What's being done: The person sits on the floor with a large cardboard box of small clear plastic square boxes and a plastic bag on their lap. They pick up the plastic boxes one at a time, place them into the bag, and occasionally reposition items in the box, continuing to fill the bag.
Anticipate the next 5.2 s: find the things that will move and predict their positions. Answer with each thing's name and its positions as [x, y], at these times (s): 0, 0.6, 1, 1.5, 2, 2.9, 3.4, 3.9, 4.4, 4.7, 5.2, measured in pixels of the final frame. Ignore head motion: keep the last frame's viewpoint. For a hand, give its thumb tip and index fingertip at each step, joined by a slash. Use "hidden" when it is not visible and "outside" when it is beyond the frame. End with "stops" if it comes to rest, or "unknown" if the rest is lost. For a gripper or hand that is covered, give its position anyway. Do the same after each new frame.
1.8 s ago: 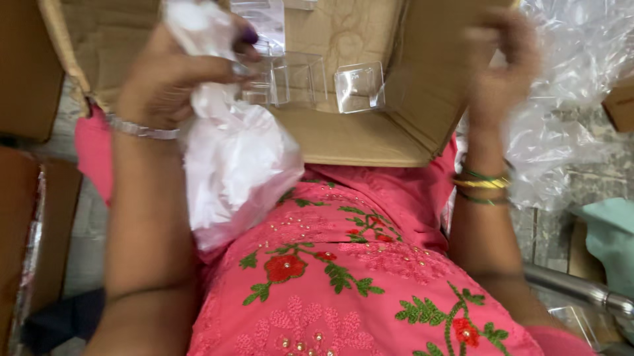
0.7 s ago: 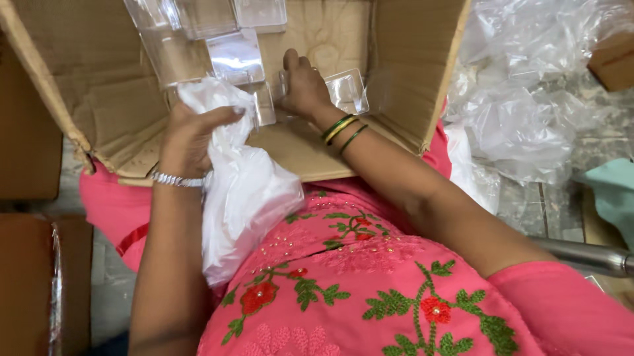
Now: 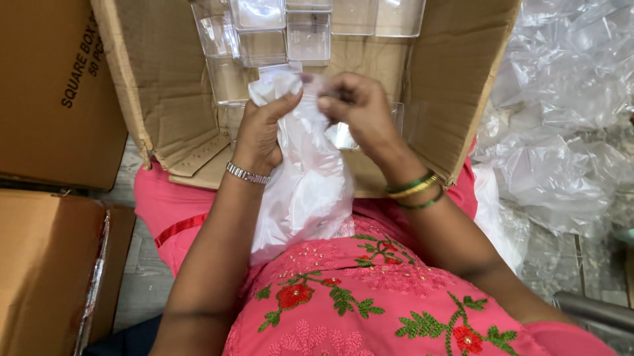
bunch of white plastic bags: [305, 178] [307, 182] [312, 191] [322, 190] [306, 164] [306, 166] [332, 210] [290, 194] [242, 194] [250, 192] [257, 198]
clear square plastic box: [340, 133] [340, 133] [340, 133] [340, 133] [346, 118] [353, 99] [393, 130] [422, 209] [549, 167] [531, 135] hidden
thin transparent plastic bag: hidden hidden hidden hidden [358, 111] [356, 84] [456, 147] [430, 203] [553, 164] [540, 134] hidden
left hand: [298, 93]/[296, 78] [300, 107]/[289, 96] [315, 128]/[318, 130] [327, 130]/[327, 129] [318, 84]/[309, 89] [308, 63]/[301, 72] [382, 112]/[383, 107] [407, 158]/[398, 150] [242, 113]/[238, 112] [245, 114]/[246, 107] [254, 124]/[241, 100]
right hand: [318, 100]/[322, 95] [341, 102]/[334, 118] [349, 132]/[338, 148] [363, 125]/[354, 138] [385, 63]/[383, 56] [353, 79]/[352, 72] [430, 139]/[422, 111] [478, 192]/[467, 153] [588, 175]/[590, 173] [570, 124]/[604, 128] [378, 49]/[372, 36]

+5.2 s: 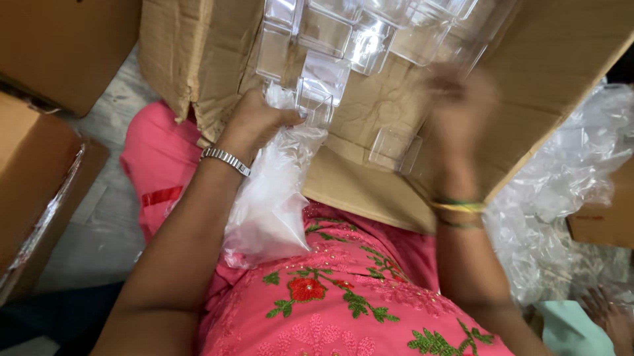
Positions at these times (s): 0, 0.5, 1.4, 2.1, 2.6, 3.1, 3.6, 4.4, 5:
bunch of white plastic bags: [272, 193] [268, 194] [256, 193] [273, 198] [275, 204] [275, 206] [276, 209] [276, 202] [274, 207]
clear square plastic box: [314, 105] [314, 105] [320, 122] [371, 110] [323, 104] [334, 108] [333, 120] [328, 98] [326, 108]
left hand: [299, 116]/[290, 85] [300, 114]/[298, 101] [275, 108]/[292, 98] [308, 104]/[338, 106] [307, 98]/[336, 94] [309, 106]/[329, 97] [310, 111]/[330, 101] [306, 101]/[321, 84] [307, 127]/[317, 105]
right hand: [440, 92]/[439, 78] [301, 88]/[310, 89] [362, 97]/[369, 90] [387, 96]/[404, 69] [355, 163]/[367, 103] [355, 131]/[401, 64] [341, 156]/[371, 86] [339, 131]/[386, 54] [327, 147]/[371, 72]

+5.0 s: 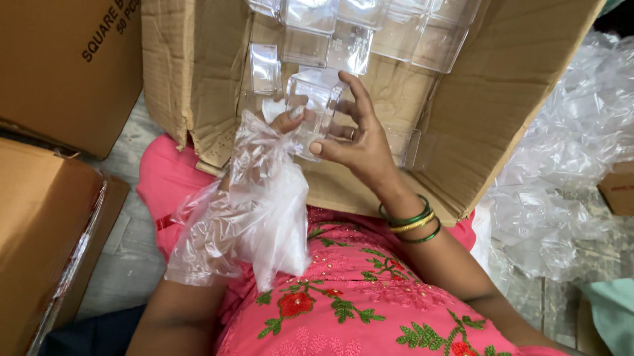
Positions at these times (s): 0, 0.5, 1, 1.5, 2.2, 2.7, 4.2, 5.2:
clear square plastic box: [314, 114] [314, 106] [317, 113] [327, 125] [335, 130] [377, 115] [354, 134] [355, 142]
left hand: [292, 132]/[302, 111] [297, 135]/[306, 113] [298, 135]/[305, 112] [312, 133]/[322, 108] [294, 125]/[304, 112] [304, 116]/[315, 108] [321, 145]/[329, 138] [319, 133]/[329, 139]
right hand: [316, 149]/[348, 72] [330, 135]/[371, 63] [316, 153]/[350, 78] [327, 171]/[354, 92] [320, 172]/[345, 90] [359, 118]/[382, 84] [362, 124]/[364, 112] [341, 157]/[384, 87]

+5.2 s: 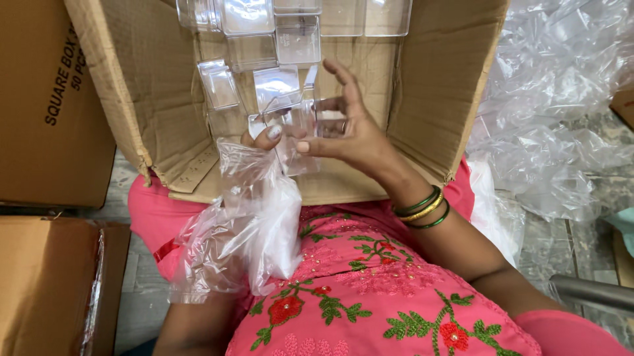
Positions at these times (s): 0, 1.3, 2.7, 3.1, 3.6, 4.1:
bunch of white plastic bags: [269, 220] [273, 220] [290, 191] [295, 191] [303, 191] [315, 202]
clear square plastic box: [299, 133] [289, 137] [336, 120] [348, 124] stops
left hand: [279, 130]/[296, 134] [275, 125]/[291, 117] [311, 147]/[306, 140] [304, 91]/[293, 80] [326, 130]/[312, 116] [326, 125]/[327, 134]
right hand: [306, 150]/[333, 66] [306, 162]/[315, 85] [334, 129]/[333, 100] [355, 82]/[354, 76] [373, 111]/[371, 90] [375, 129]/[383, 132]

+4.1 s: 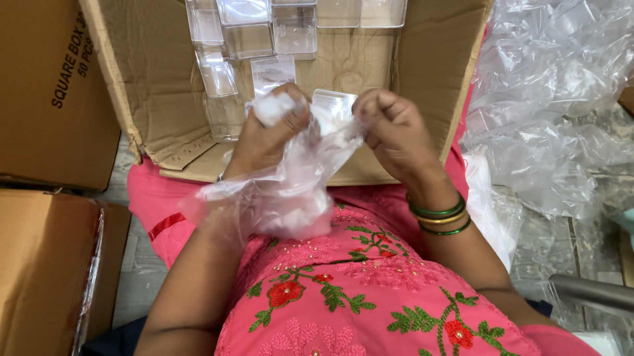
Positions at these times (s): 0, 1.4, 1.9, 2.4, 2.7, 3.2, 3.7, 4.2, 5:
bunch of white plastic bags: [295, 183] [299, 176] [246, 201] [278, 175] [299, 171] [288, 174] [296, 176] [282, 157] [287, 181]
clear square plastic box: [334, 107] [341, 101] [371, 221] [535, 151] hidden hidden hidden hidden hidden
thin transparent plastic bag: [337, 143] [338, 72] [361, 235] [540, 152] [526, 140] stops
thin transparent plastic bag: hidden hidden hidden hidden hidden hidden hidden [348, 74] [327, 114]
left hand: [305, 107]/[309, 118] [314, 75]/[319, 79] [354, 133]/[347, 134] [286, 91]/[288, 79] [312, 103]/[310, 79] [277, 111]/[265, 100] [299, 109]/[298, 114] [301, 77]/[304, 84] [307, 90]/[296, 97]
right hand: [354, 112]/[362, 116] [374, 88]/[370, 70] [389, 184]/[364, 171] [554, 135]/[568, 136] [555, 99]/[570, 99] [347, 111]/[353, 105] [374, 105]/[362, 117] [385, 60]/[388, 55] [347, 95]/[344, 79]

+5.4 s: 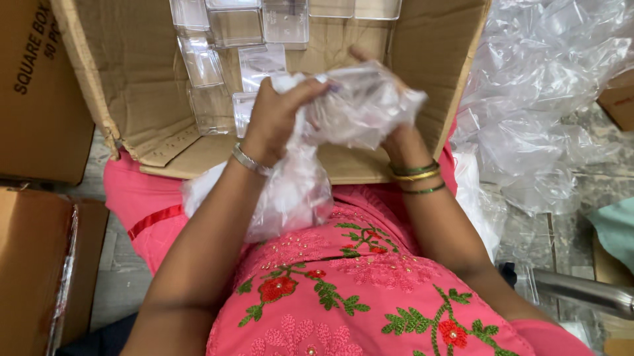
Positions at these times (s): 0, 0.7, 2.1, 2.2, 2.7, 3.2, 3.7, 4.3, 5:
bunch of white plastic bags: [287, 188] [272, 200] [210, 196] [222, 186] [234, 190] [275, 175] [303, 166] [289, 175] [279, 185]
clear square plastic box: [352, 104] [438, 192] hidden hidden hidden hidden hidden hidden hidden
clear square plastic box: [249, 114] [249, 114] [249, 114] [249, 114] [282, 114] [336, 108] [332, 115] [327, 122] hidden
thin transparent plastic bag: [365, 104] [424, 241] hidden hidden hidden hidden hidden hidden hidden
thin transparent plastic bag: hidden hidden hidden hidden hidden hidden [356, 136] [371, 115] [309, 124]
left hand: [317, 82]/[322, 86] [363, 130]/[362, 128] [253, 126]/[229, 118] [260, 126]/[245, 119] [286, 150]/[275, 145] [320, 102]/[317, 73] [325, 100]/[316, 84] [324, 89]/[325, 95] [299, 91]/[286, 99]
right hand: [375, 72]/[357, 61] [439, 155]/[389, 136] [490, 82]/[490, 66] [386, 98]/[385, 86] [296, 109]/[300, 106] [348, 69]/[337, 71] [379, 81]/[377, 86] [432, 39]/[425, 46] [328, 100]/[318, 89]

